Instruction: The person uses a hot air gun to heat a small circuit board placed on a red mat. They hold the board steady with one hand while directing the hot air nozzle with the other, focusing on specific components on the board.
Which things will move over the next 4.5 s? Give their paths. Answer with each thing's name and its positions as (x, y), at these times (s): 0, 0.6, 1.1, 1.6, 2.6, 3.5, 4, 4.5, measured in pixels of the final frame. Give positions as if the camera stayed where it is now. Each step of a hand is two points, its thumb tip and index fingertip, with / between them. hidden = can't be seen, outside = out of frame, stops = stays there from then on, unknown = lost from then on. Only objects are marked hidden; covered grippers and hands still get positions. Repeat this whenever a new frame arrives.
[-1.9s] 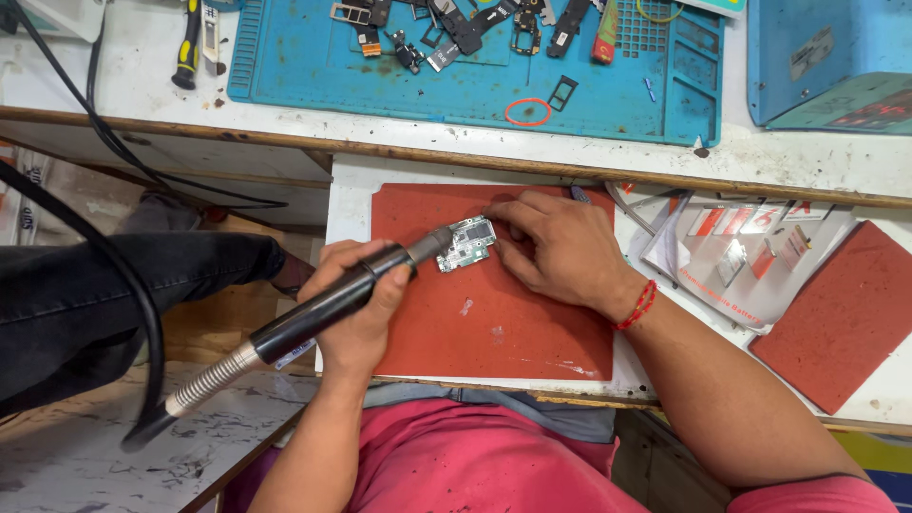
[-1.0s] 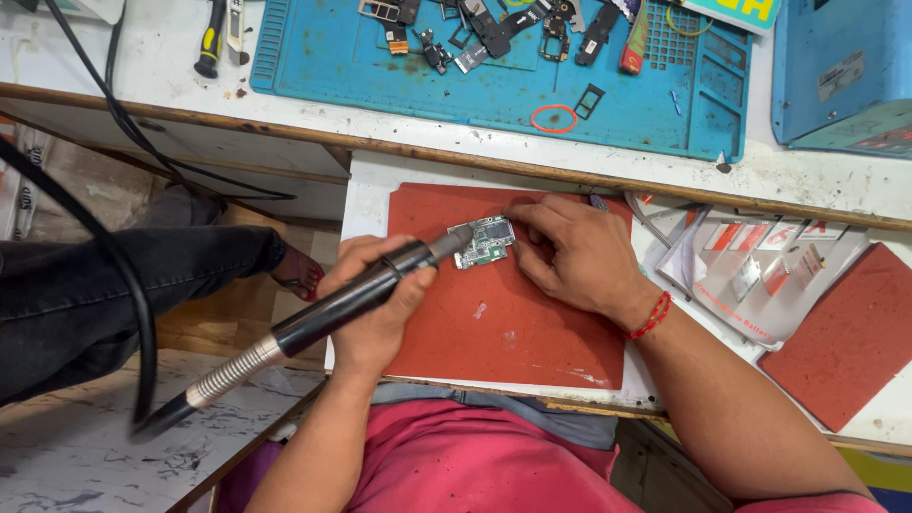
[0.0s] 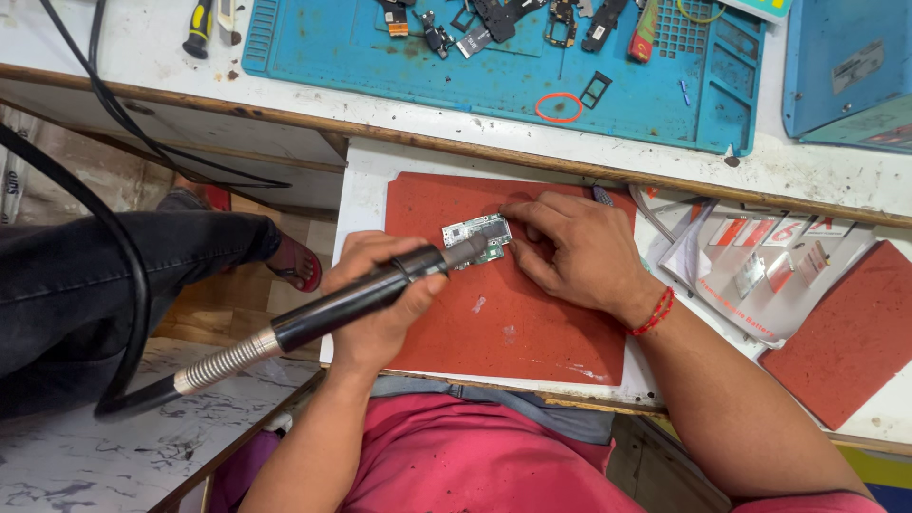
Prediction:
left hand: (451, 284)/(423, 249) (442, 280)/(418, 250) (441, 284)/(419, 260) (437, 273)/(416, 251) (437, 271)/(411, 242) (443, 279)/(416, 249) (448, 284)/(424, 256) (450, 287)/(425, 256)

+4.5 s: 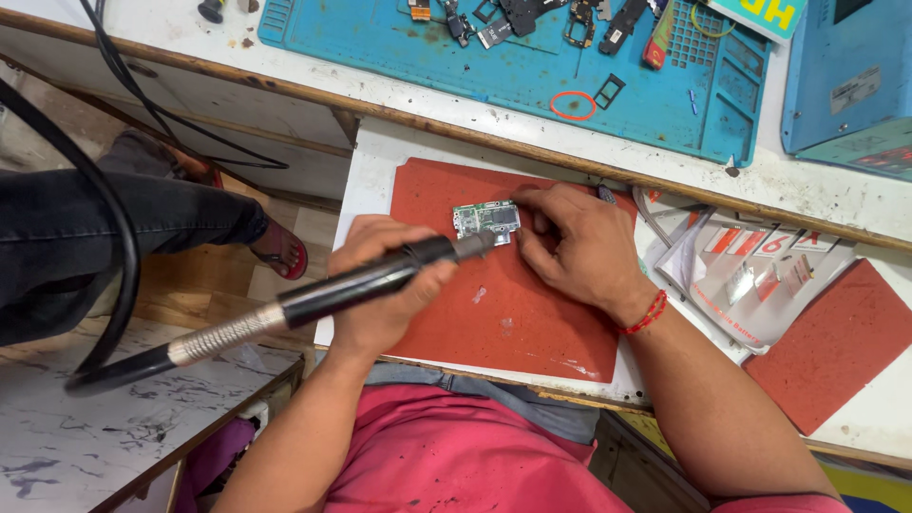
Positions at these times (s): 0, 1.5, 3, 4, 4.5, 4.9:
black hot air gun: (348, 288) (343, 282) (352, 288) (334, 275) (319, 271) (332, 278)
small green circuit board: (486, 222) (481, 238) (490, 223) (492, 214) (493, 212) (498, 204)
left hand: (455, 271)/(431, 238) (450, 264)/(424, 231) (453, 266)/(428, 234) (439, 251)/(415, 223) (423, 236)/(400, 218) (437, 251)/(415, 225)

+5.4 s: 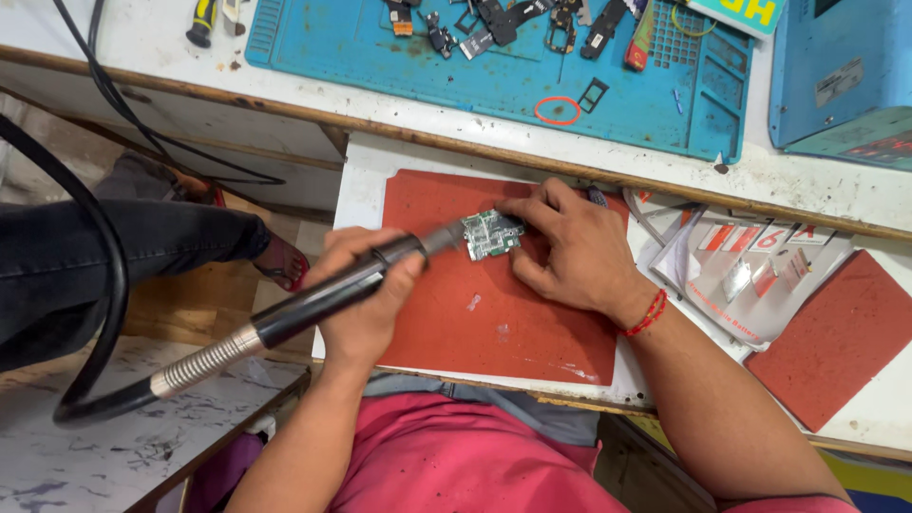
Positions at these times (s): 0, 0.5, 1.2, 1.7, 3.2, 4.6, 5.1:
black hot air gun: (319, 301) (319, 301) (320, 306) (309, 300) (316, 296) (329, 300) (344, 309)
small green circuit board: (493, 232) (492, 231) (487, 229) (485, 231) (470, 247) (471, 239) (470, 237)
right hand: (520, 252)/(504, 208) (516, 247)/(505, 208) (508, 252)/(503, 201) (509, 250)/(502, 204) (503, 255)/(497, 221) (500, 249)/(498, 213) (501, 248)/(495, 214)

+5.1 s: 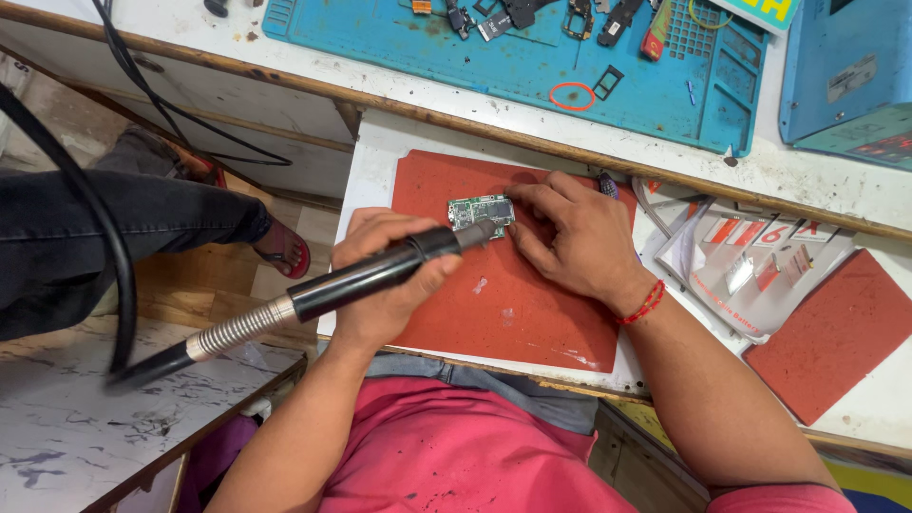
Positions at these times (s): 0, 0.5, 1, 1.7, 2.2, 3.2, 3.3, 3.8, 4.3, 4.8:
black hot air gun: (355, 281) (348, 280) (344, 278) (336, 274) (330, 275) (348, 278) (338, 275) (329, 271) (337, 277) (318, 282)
small green circuit board: (482, 215) (480, 215) (479, 214) (482, 216) (483, 218) (481, 212) (483, 217) (479, 231) (491, 199) (499, 196)
left hand: (450, 254)/(425, 224) (450, 258)/(424, 224) (446, 255)/(424, 228) (441, 249)/(416, 225) (438, 248)/(413, 225) (446, 255)/(419, 222) (442, 253)/(417, 222) (436, 243)/(414, 218) (436, 244)/(412, 221) (417, 233)/(396, 218)
right hand: (512, 227)/(508, 192) (511, 225)/(506, 184) (510, 225)/(505, 190) (513, 221)/(501, 187) (514, 223)/(500, 188) (511, 224)/(506, 184) (513, 226)/(508, 187) (510, 235)/(503, 201) (523, 214)/(521, 178) (529, 208)/(533, 178)

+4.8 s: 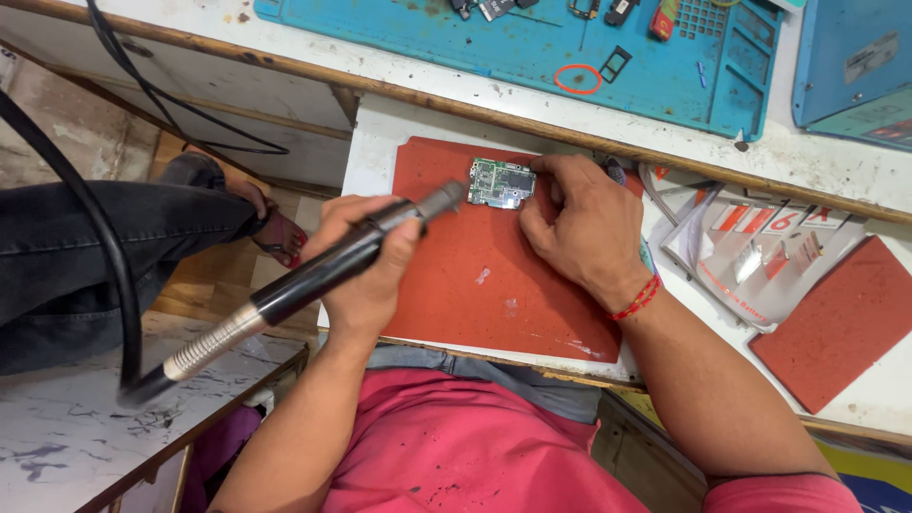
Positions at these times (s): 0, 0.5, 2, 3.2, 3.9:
black hot air gun: (316, 274) (332, 272) (329, 260) (329, 267) (337, 264)
small green circuit board: (502, 184) (502, 197) (508, 201) (507, 201) (503, 193)
left hand: (418, 223)/(396, 207) (428, 234)/(406, 212) (431, 225)/(406, 206) (438, 237)/(415, 213) (447, 245)/(424, 219)
right hand: (533, 196)/(537, 165) (521, 219)/(514, 173) (532, 222)/(520, 175) (532, 221)/(520, 174) (521, 221)/(519, 170)

